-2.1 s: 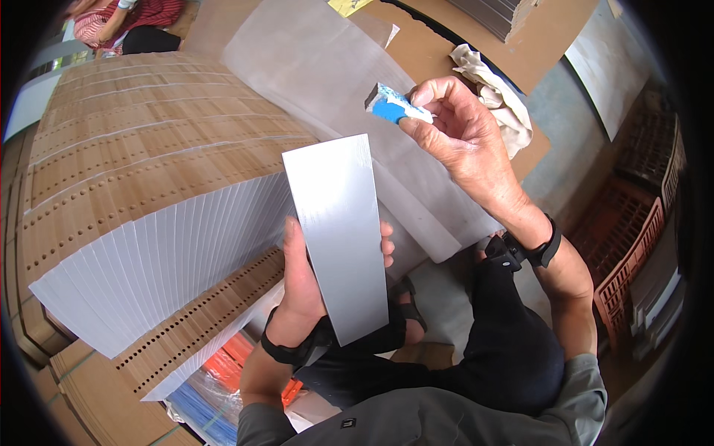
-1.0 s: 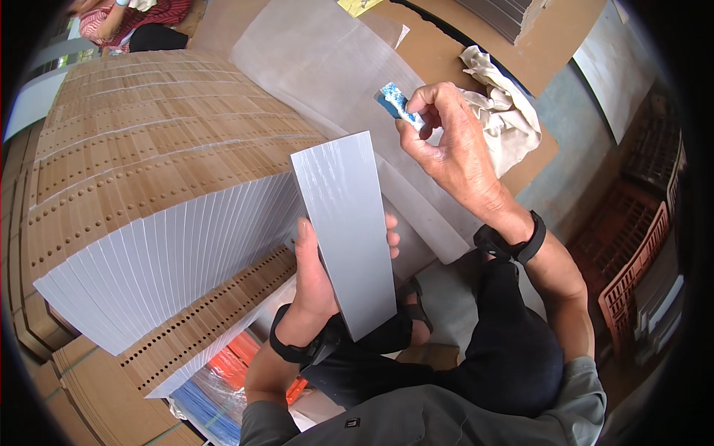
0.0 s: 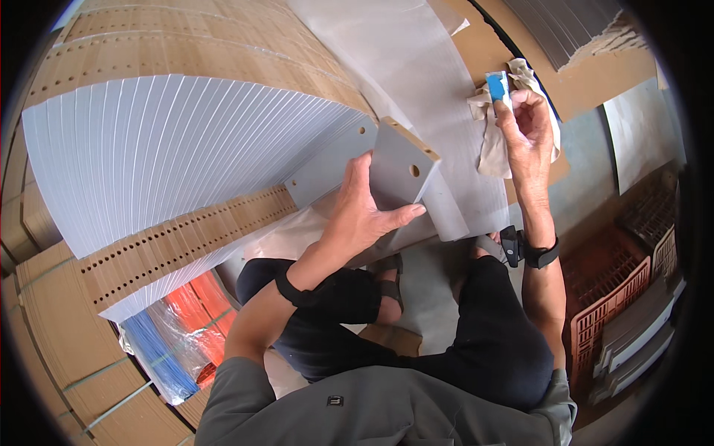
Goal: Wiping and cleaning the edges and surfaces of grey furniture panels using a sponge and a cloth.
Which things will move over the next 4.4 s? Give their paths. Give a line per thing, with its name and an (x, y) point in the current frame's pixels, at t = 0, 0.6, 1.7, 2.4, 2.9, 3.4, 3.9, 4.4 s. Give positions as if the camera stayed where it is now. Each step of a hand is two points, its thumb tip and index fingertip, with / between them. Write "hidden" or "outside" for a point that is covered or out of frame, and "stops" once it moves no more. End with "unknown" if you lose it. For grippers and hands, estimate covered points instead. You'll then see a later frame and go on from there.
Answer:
grey panel with two holes: (397, 173) (357, 171) (332, 165) stops
small blue sponge: (498, 89) (503, 88) (499, 89) outside outside stops
cream cloth: (494, 128) (494, 128) (494, 128) (494, 128) (494, 128) (509, 117) (551, 231) outside
left hand: (417, 207)/(380, 150) (333, 193)/(337, 179) (307, 204)/(314, 200) (396, 213)/(395, 192) (413, 186)/(412, 157) (409, 187)/(415, 165) (430, 364)/(446, 351) (412, 430)/(393, 418)
right hand: (498, 105)/(509, 99) (509, 106)/(515, 99) (504, 106)/(511, 100) (452, 7)/outside (483, 62)/(492, 34) (516, 111)/(517, 96) (584, 214)/(584, 189) outside/(421, 436)

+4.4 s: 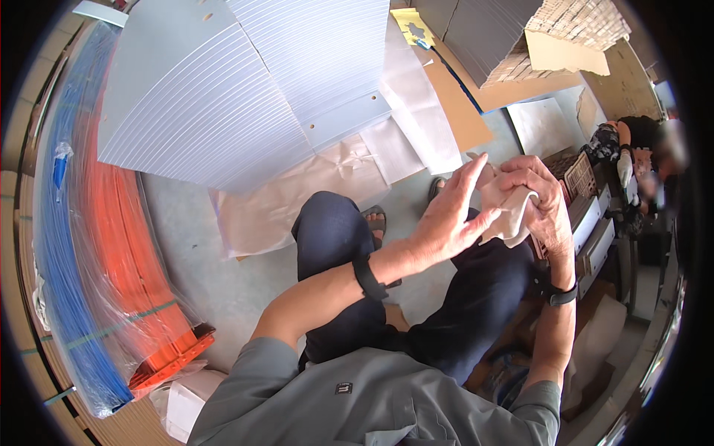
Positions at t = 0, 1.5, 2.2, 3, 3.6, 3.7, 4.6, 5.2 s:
small blue sponge: (423, 45) (423, 45) (429, 47) (431, 85) (410, 105) (409, 105) stops
cream cloth: (508, 210) (448, 107) (428, 87) stops
left hand: (495, 217)/(487, 160) (366, 133)/(371, 113) (363, 137)/(367, 119) (367, 130)/(372, 113) stops
right hand: (523, 200)/(507, 187) (446, 115)/(446, 99) (431, 51)/(429, 49) (440, 89)/(429, 85) (407, 117)/(410, 114) stops

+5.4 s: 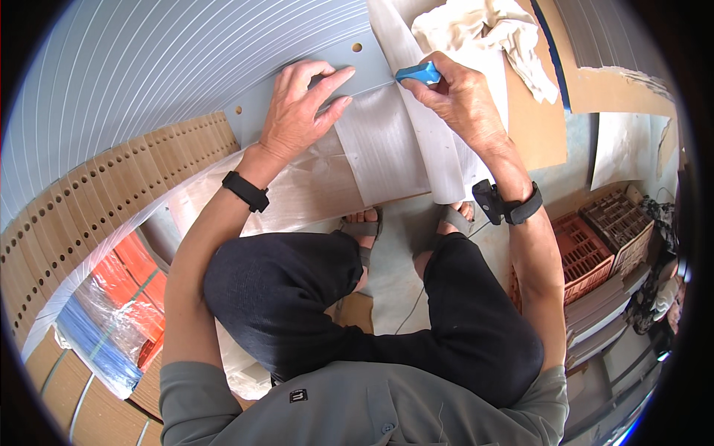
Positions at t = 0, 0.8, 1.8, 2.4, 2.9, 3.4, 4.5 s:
small blue sponge: (418, 74) (421, 74) outside outside outside stops
cream cloth: (488, 33) (488, 33) (488, 33) (487, 26) (558, 285) outside (489, 401)
left hand: (342, 100)/(352, 72) (343, 101)/(352, 74) (336, 108)/(346, 78) (341, 103)/(350, 73) (345, 125)/(353, 97) (330, 402)/(328, 408) (584, 321)/(597, 284)
right hand: (411, 88)/(428, 81) (413, 89)/(428, 78) outside (513, 49)/(518, 35) (577, 308)/(582, 292) outside (499, 381)/(511, 379)

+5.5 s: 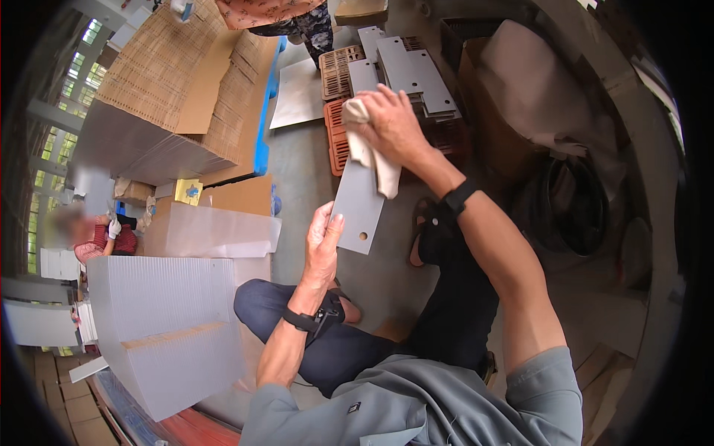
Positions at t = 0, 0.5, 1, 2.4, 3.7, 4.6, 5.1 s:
cream cloth: (374, 151) (400, 144) (356, 189) (348, 209) (361, 224) (416, 282) (373, 224)
grey panel with two holes: (363, 190) (313, 199) (309, 188) (295, 215) (280, 208) (241, 221) (257, 222)
left hand: (338, 217)/(341, 204) (301, 250)/(300, 235) (305, 237)/(306, 222) (281, 244)/(317, 216) (268, 242)/(315, 213) (233, 245)/(269, 211) (247, 240)/(267, 220)
right hand: (355, 134)/(359, 115) (379, 126)/(390, 119) (320, 162)/(324, 155) (311, 192)/(310, 181) (325, 213)/(321, 203) (378, 298)/(367, 305) (346, 213)/(333, 207)

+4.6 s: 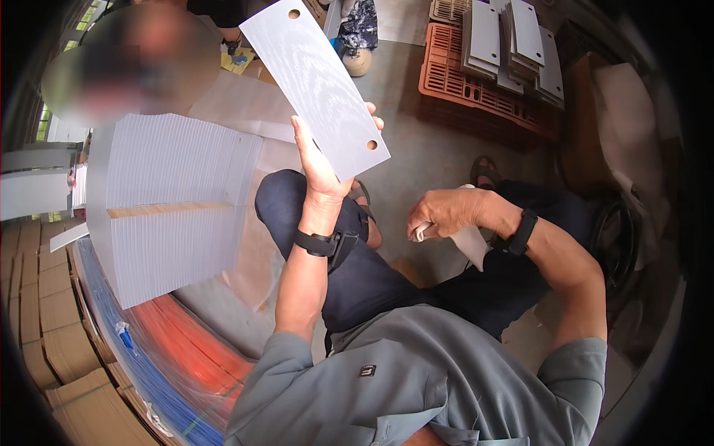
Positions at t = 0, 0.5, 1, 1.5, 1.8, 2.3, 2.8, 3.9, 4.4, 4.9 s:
cream cloth: (460, 234) (448, 156) (399, 146) (433, 93) (433, 81) (443, 237) (389, 168) (420, 43) (362, 133) (410, 231)
grey panel with two holes: (318, 89) (330, 99) (369, 154) (394, 145) (384, 136) (324, 101) (331, 93) (342, 109) (346, 113) (275, 121)
left hand: (289, 117)/(348, 93) (304, 118)/(334, 105) (370, 152)/(396, 162) (352, 128)/(417, 136) (344, 126)/(407, 132) (275, 110)/(343, 84) (287, 111)/(357, 88) (296, 116)/(369, 102) (304, 108)/(352, 83) (239, 132)/(291, 96)
right hand: (424, 235)/(409, 238) (436, 132)/(422, 119) (359, 100)/(355, 62) (425, 30)/(434, 26) (423, 24)/(426, 9) (410, 235)/(402, 224) (368, 138)/(383, 112) outside (325, 118)/(315, 63) (404, 220)/(385, 213)

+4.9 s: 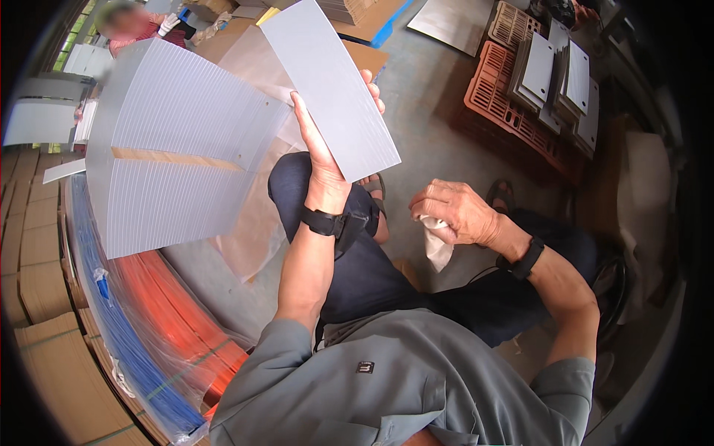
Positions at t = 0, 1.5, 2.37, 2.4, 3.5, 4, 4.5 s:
cream cloth: (437, 239) (433, 204) (434, 192) (436, 192) (443, 195) (464, 182) (506, 172)
grey panel with two holes: (332, 91) (270, 71) (283, 132) (282, 131) (262, 137) (269, 136) (269, 136)
left hand: (291, 92)/(356, 71) (294, 97)/(254, 78) (287, 139)/(291, 140) (284, 138)/(288, 140) (259, 149)/(272, 145) (368, 61)/(372, 67) (531, 90)/(508, 75)
right hand: (433, 226)/(418, 215) (440, 196)/(431, 180) (435, 182)/(426, 169) (436, 182)/(427, 169) (442, 190)/(433, 174) (444, 176)/(451, 161) (497, 175)/(511, 166)

